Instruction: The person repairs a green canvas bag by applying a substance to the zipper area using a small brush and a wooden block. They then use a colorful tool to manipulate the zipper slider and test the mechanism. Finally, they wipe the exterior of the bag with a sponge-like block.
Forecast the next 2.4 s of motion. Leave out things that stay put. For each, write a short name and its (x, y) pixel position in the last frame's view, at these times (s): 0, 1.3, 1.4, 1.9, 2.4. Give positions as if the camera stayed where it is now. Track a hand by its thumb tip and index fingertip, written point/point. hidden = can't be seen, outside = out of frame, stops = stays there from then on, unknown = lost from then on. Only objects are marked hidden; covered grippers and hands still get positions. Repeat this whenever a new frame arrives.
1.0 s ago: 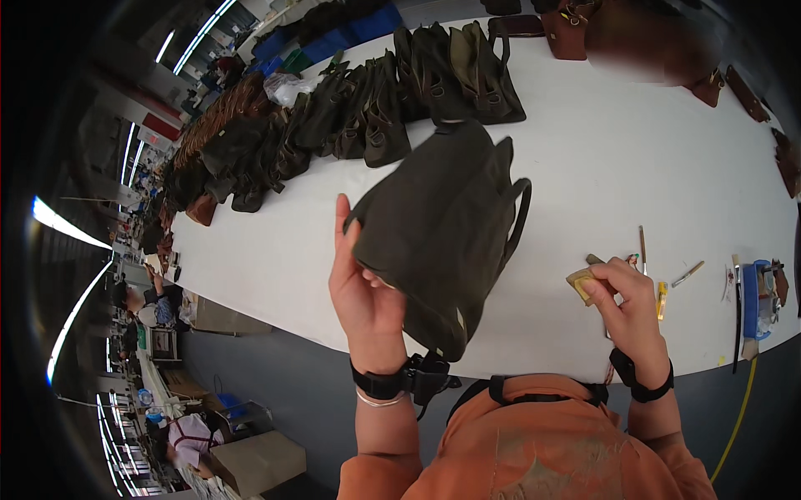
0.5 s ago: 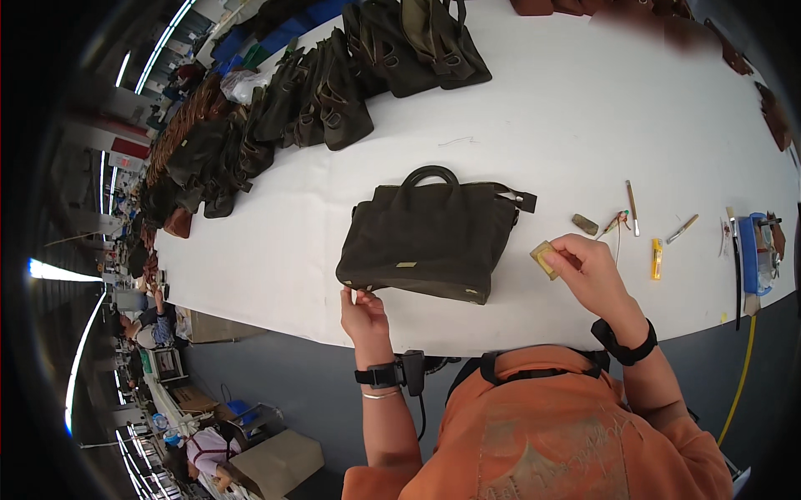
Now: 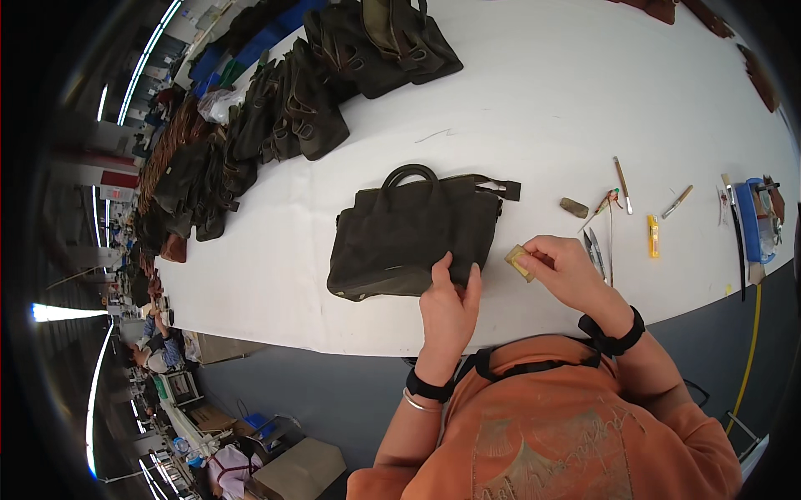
dark green canvas bag: (413, 240) (430, 239) (429, 240) (440, 232) (452, 229)
yellow sponge-like block: (519, 262) (524, 258) (520, 261) (510, 270) (497, 263)
left hand: (471, 270)/(447, 253) (490, 273)/(465, 255) (486, 272)/(463, 253) (470, 253)/(443, 223) (481, 253)/(439, 217)
right hand: (521, 260)/(525, 261) (522, 254)/(530, 262) (519, 256)/(528, 264) (510, 266)/(519, 278) (498, 265)/(516, 274)

